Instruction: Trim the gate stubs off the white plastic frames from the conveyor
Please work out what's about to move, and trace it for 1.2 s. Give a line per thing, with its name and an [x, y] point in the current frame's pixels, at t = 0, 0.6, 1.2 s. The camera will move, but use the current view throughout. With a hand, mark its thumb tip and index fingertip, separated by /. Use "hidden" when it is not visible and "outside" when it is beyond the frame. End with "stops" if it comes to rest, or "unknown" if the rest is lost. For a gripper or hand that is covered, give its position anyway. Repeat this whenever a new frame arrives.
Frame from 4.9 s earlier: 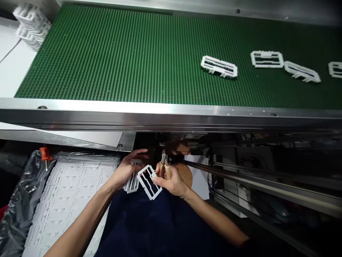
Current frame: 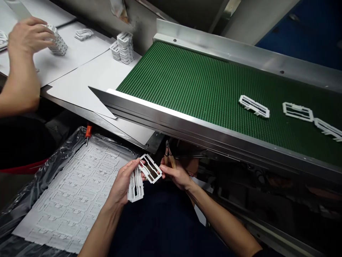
wooden-handled cutting pliers: [168, 156] [164, 158] [149, 169]
white plastic frame: [150, 168] [145, 171] [134, 178]
left hand: [141, 161]/[144, 163] [125, 161]/[137, 164] [124, 161]/[135, 160]
right hand: [161, 166]/[161, 164] [154, 174]/[157, 166] [141, 181]/[146, 176]

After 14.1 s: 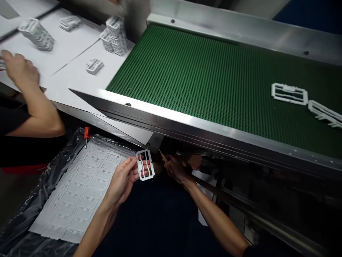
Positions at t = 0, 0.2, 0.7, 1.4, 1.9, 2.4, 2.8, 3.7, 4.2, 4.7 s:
wooden-handled cutting pliers: [165, 159] [175, 169] [184, 173] [181, 197] [193, 197] [184, 193] [191, 195] [193, 196] [196, 196] [206, 183]
white plastic frame: [145, 165] [152, 163] [168, 190] [172, 199] [174, 202] [173, 203] [172, 204] [177, 207] [181, 207] [184, 194]
left hand: [140, 160]/[144, 158] [148, 157]/[151, 155] [166, 180]/[170, 180] [173, 185]/[172, 188] [175, 187]/[170, 193] [176, 193]/[176, 196] [173, 188]/[167, 193] [176, 189]/[174, 194] [181, 191]/[178, 195] [191, 196]/[189, 187]
right hand: [165, 163]/[162, 161] [182, 174]/[169, 171] [173, 188]/[176, 180] [172, 204]/[175, 193] [190, 205]/[189, 188] [172, 207]/[175, 196] [185, 203]/[184, 191] [203, 205]/[198, 192] [205, 201]/[205, 196] [203, 187]/[202, 184]

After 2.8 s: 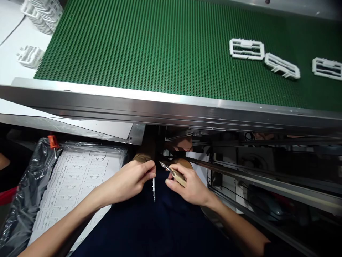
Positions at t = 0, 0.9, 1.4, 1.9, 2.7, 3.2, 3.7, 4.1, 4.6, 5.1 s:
wooden-handled cutting pliers: [174, 174] [176, 174] [179, 174] [188, 160] [186, 168] [186, 168] [182, 158] [192, 152] [181, 157] [185, 155]
white plastic frame: [154, 188] [159, 189] [163, 188] [167, 175] [160, 174] [160, 174] [161, 174] [160, 174] [162, 175] [166, 173]
left hand: [154, 172]/[148, 179] [157, 173]/[154, 178] [162, 174]/[159, 178] [173, 175]/[172, 168] [160, 159]/[172, 161] [161, 159]/[173, 160] [161, 160]/[172, 156] [161, 160]/[174, 160] [163, 161]/[175, 160] [167, 160]/[178, 163]
right hand: [168, 183]/[167, 172] [186, 180]/[181, 170] [188, 175]/[187, 171] [186, 163]/[185, 161] [188, 171]/[185, 161] [189, 170]/[188, 169] [174, 165]/[177, 160] [186, 155]/[189, 151] [176, 161]/[176, 158] [179, 159]/[179, 156]

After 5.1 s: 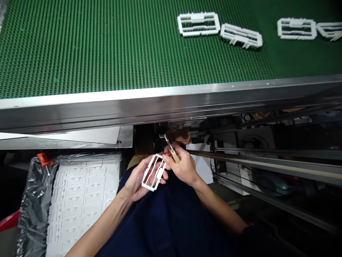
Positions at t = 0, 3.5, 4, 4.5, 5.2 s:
wooden-handled cutting pliers: [172, 151] hidden outside outside [170, 151]
white plastic frame: [154, 172] hidden hidden [147, 167] [124, 188]
white plastic frame: [198, 24] hidden outside outside [155, 171]

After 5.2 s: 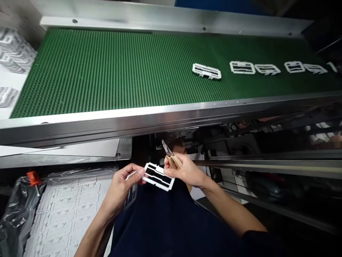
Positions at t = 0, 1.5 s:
wooden-handled cutting pliers: [171, 156] [170, 177]
white plastic frame: [158, 176] [158, 193]
left hand: [145, 169]/[144, 176] [153, 179]/[152, 186]
right hand: [163, 174]/[167, 166] [168, 185]/[166, 178]

